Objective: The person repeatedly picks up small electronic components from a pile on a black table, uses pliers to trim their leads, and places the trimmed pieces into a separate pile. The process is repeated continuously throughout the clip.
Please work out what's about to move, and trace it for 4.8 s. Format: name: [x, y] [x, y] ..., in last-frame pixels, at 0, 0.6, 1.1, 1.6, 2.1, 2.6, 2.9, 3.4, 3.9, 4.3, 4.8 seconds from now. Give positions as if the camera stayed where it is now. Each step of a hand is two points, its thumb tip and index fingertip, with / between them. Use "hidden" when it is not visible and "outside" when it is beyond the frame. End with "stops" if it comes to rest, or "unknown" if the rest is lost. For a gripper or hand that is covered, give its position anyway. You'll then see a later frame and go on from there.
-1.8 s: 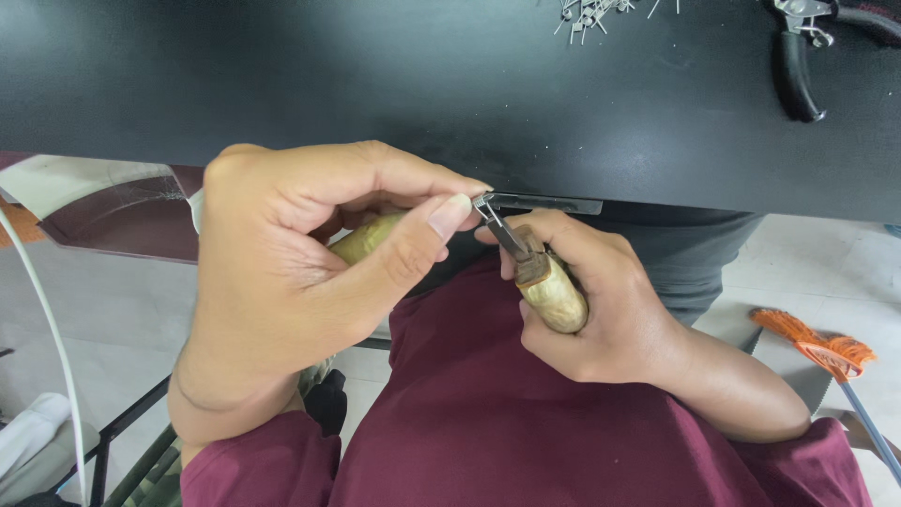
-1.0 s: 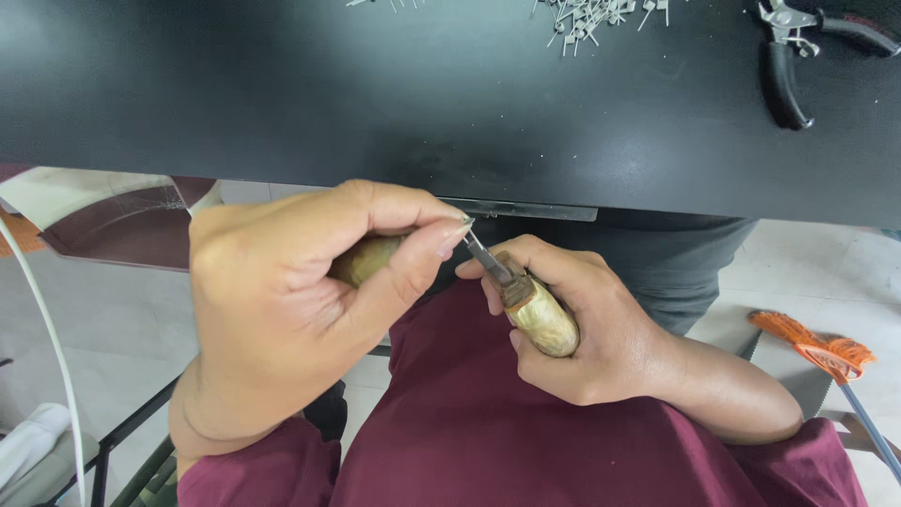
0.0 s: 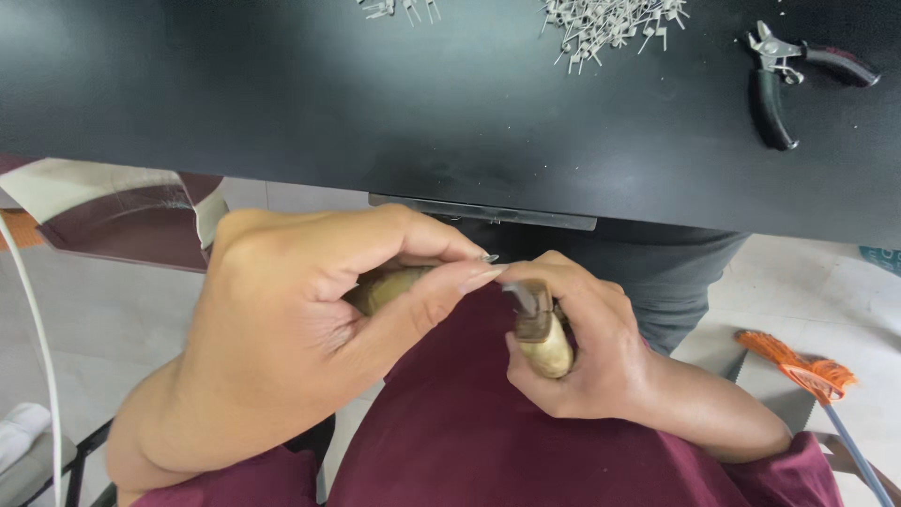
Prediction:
flat-nose pliers with yellowish taped handles: [535, 324] [518, 311] [521, 326] [520, 331] [521, 316] [527, 328] [663, 311] [742, 167] stops
black-handled wire cutters: [781, 59] [781, 59] [781, 59] [781, 59] [781, 59] [781, 59] [781, 59] [785, 45] [733, 121] [623, 282] [610, 280]
slim tool with a yellowish taped handle: [389, 290] [394, 292] [383, 288] [408, 284] [395, 266] [392, 260] [411, 240] [432, 226] [441, 246] hidden hidden
small grey two-lead component: [491, 261] [492, 268] [495, 265] [507, 263] [501, 259] [494, 254] [499, 245] [506, 231] [530, 235] [531, 256] [518, 261]
left hand: [475, 270]/[478, 271] [475, 267]/[462, 284] [477, 263]/[464, 281] [487, 261]/[466, 281] [477, 259]/[457, 285] [475, 258]/[457, 287] [505, 226]/[485, 257] [514, 216]/[487, 246] [511, 224]/[506, 214] [519, 262]/[526, 237] [504, 269]/[509, 243]
right hand: [511, 330]/[504, 283] [512, 307]/[509, 252] [519, 351]/[492, 281] [501, 363]/[498, 296] [507, 350]/[494, 276] [515, 359]/[503, 299] [628, 325]/[663, 276] [805, 96]/[865, 44] [896, 91]/[876, 136] [595, 327]/[517, 171] [570, 326]/[506, 166]

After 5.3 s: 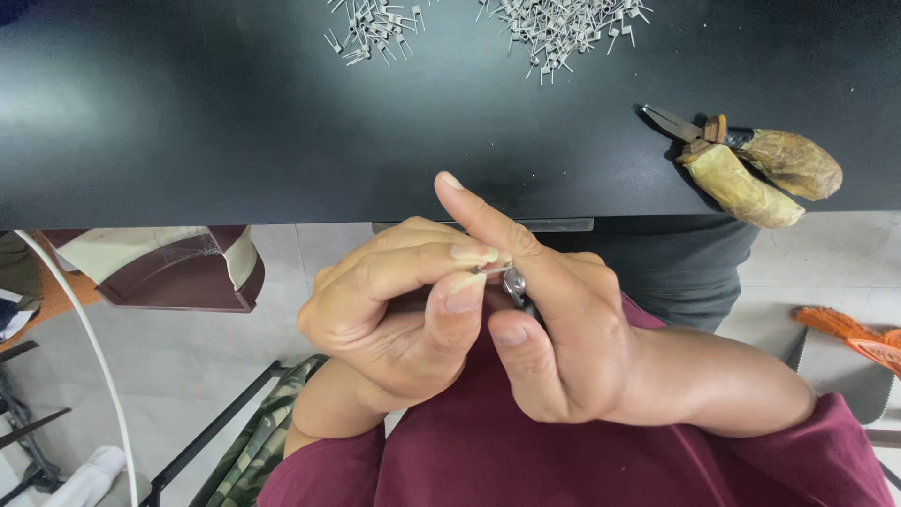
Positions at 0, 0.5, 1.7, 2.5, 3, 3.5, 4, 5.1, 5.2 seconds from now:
flat-nose pliers with yellowish taped handles: [721, 149] [721, 149] [721, 149] [721, 149] [721, 149] [721, 149] [721, 149] [640, 272] [572, 270]
black-handled wire cutters: [518, 289] [503, 263] hidden [865, 29] stops
slim tool with a yellowish taped handle: hidden hidden hidden [304, 143] [301, 154] [303, 154] [432, 280] [417, 248] [420, 262]
small grey two-lead component: [483, 269] [481, 239] [461, 168] [423, 107] [401, 70] stops
small grey two-lead component: hidden hidden hidden hidden hidden hidden [502, 234] [465, 205] [470, 220]
left hand: [460, 281]/[469, 253] [460, 244]/[466, 236] [444, 167]/[443, 152] [297, 125]/[362, 116] [310, 121]/[362, 117] [309, 116]/[363, 118] [475, 255]/[491, 216] [470, 232]/[466, 209] [475, 247]/[471, 218]
right hand: [505, 319]/[465, 190] [497, 286]/[458, 186] unknown

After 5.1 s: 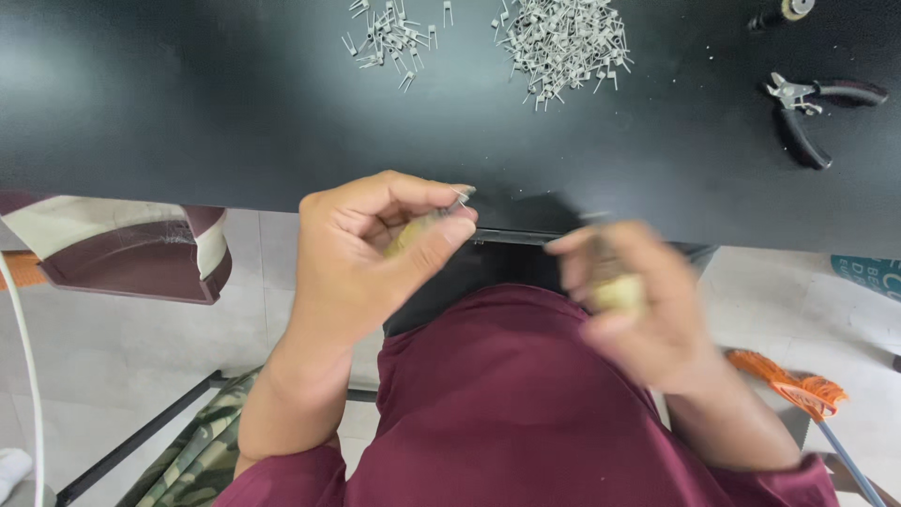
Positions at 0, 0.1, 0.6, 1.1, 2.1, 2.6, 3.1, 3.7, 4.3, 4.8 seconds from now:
flat-nose pliers with yellowish taped handles: [608, 277] [548, 275] [511, 277] [516, 282] [508, 281] [546, 282] [551, 363] [543, 378] [533, 412] [512, 273]
slim tool with a yellowish taped handle: [412, 235] [414, 248] [394, 261] [388, 265] [377, 284] [371, 294] hidden hidden [406, 378] [377, 225]
small grey two-lead component: [462, 200] [465, 214] [459, 227] [463, 232] [454, 232] [450, 274] [452, 334] [455, 418] [445, 285] [437, 183]
left hand: [464, 225]/[461, 205] [466, 239]/[466, 213] [451, 253]/[455, 226] [445, 251]/[455, 233] [435, 240]/[448, 226] [438, 279]/[437, 262] [427, 373]/[424, 376] [447, 428]/[457, 396] [450, 443]/[454, 430] [428, 203]/[429, 192]
right hand: [592, 319]/[588, 242] [522, 322]/[520, 248] [525, 307]/[482, 249] [528, 311]/[486, 251] [526, 320]/[485, 268] [548, 306]/[516, 250] [532, 372]/[527, 297] [538, 332]/[510, 316] [534, 365]/[511, 343] [512, 293]/[494, 256]

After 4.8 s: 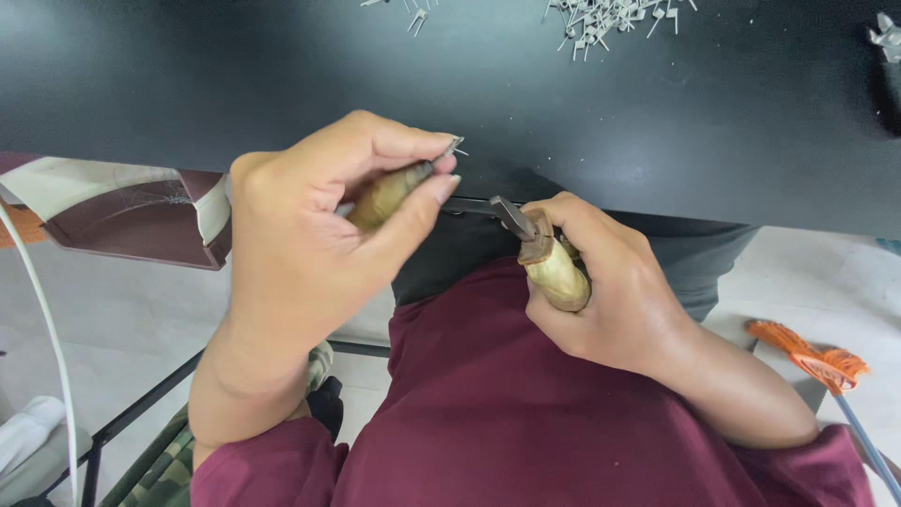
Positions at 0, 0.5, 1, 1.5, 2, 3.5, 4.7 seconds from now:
flat-nose pliers with yellowish taped handles: [539, 251] [528, 248] [521, 251] [513, 265] [513, 279] [519, 314] [611, 296]
slim tool with a yellowish taped handle: [386, 197] [378, 222] [370, 225] [358, 230] [361, 246] [383, 308] hidden
small grey two-lead component: [456, 148] [472, 178] [468, 189] [460, 199] [459, 218] [492, 274] [491, 196]
left hand: [446, 171]/[447, 159] [458, 200]/[467, 176] [454, 204]/[463, 183] [440, 192]/[445, 200] [439, 210]/[440, 210] [464, 282]/[458, 293] [494, 205]/[482, 200]
right hand: [537, 271]/[519, 231] [538, 281]/[500, 220] [530, 280]/[490, 225] [523, 297]/[473, 237] [523, 313]/[474, 254] [510, 321]/[489, 263] [569, 320]/[571, 256]

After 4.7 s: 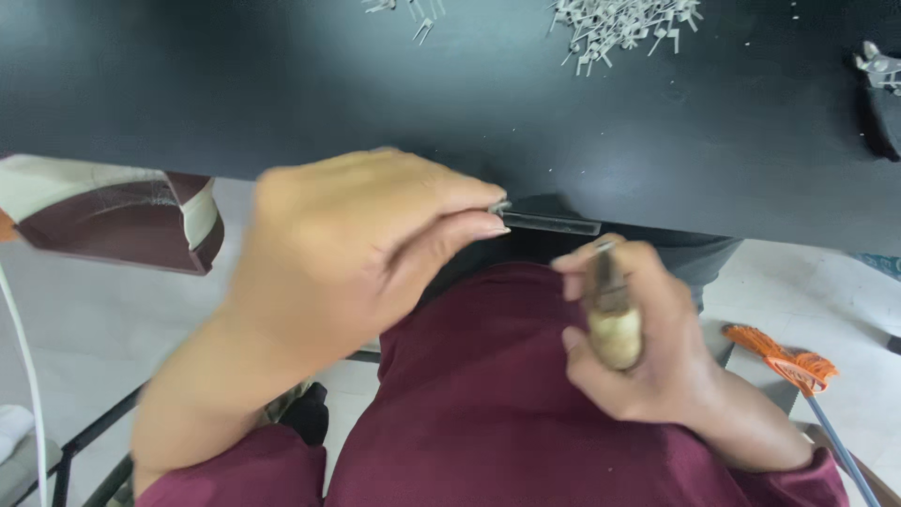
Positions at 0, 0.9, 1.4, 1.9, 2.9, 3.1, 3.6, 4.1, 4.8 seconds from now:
flat-nose pliers with yellowish taped handles: [611, 307] [694, 148] stops
black-handled wire cutters: [884, 75] [884, 75] [721, 237] [585, 276] [568, 280] [565, 272] [838, 92] [853, 94] [874, 96]
slim tool with a yellowish taped handle: hidden [420, 237] hidden hidden [462, 275] [454, 272] hidden hidden [325, 96]
small grey two-lead component: [500, 208] [502, 221] [532, 251] [537, 258] [539, 255] [538, 247] [493, 156] [482, 146] [481, 166]
left hand: [503, 218]/[490, 213] [492, 216]/[492, 217] [515, 258]/[509, 247] [519, 267]/[522, 248] [519, 263]/[518, 246] [515, 253]/[514, 241] [481, 145]/[487, 150] [462, 135]/[476, 136] [341, 70]/[390, 79]

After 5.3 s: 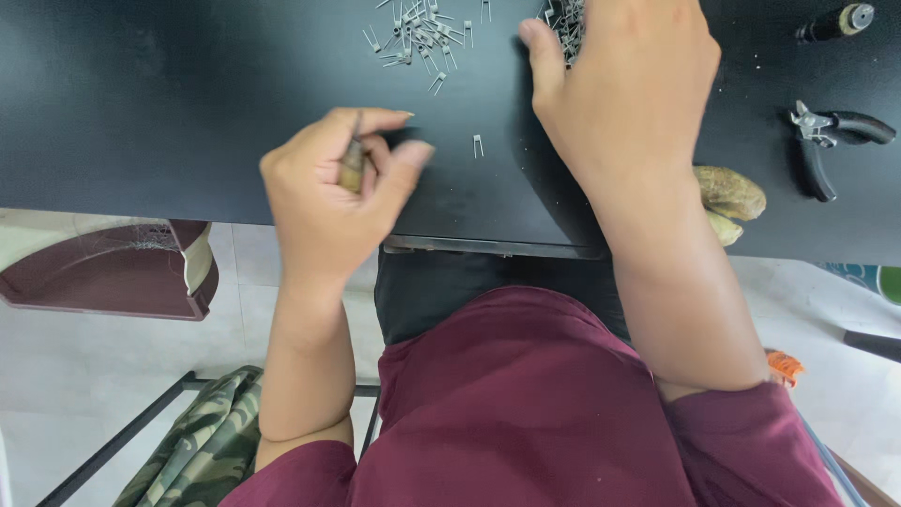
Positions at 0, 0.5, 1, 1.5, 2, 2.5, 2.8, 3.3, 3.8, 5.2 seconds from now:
flat-nose pliers with yellowish taped handles: [718, 201] [718, 201] [718, 201] [718, 201] [718, 201] [687, 193] [654, 322] [573, 315] [574, 324] [601, 298]
slim tool with a yellowish taped handle: [352, 166] [387, 115] [366, 123] [451, 280] [475, 309] [451, 268] [460, 298] [451, 308] [442, 309] [433, 315]
small grey two-lead component: hidden hidden hidden [524, 247] [551, 271] [515, 230] [519, 257] [518, 263] [516, 265] [512, 283]
left hand: [420, 143]/[407, 127] [447, 77]/[412, 97] [416, 82]/[402, 102] [508, 261]/[517, 214] [541, 291]/[547, 258] [517, 246]/[513, 231] [518, 281]/[516, 254] [518, 292]/[523, 272] [514, 292]/[521, 277] [502, 290]/[499, 270]
right hand: [534, 26]/[587, 6] [540, 87]/[540, 76] [514, 144]/[526, 134] [535, 236]/[540, 227] [557, 262]/[589, 219] [638, 196]/[686, 159] [615, 351]/[596, 289] [564, 332]/[524, 276] [566, 338]/[523, 271] [586, 319]/[546, 261]

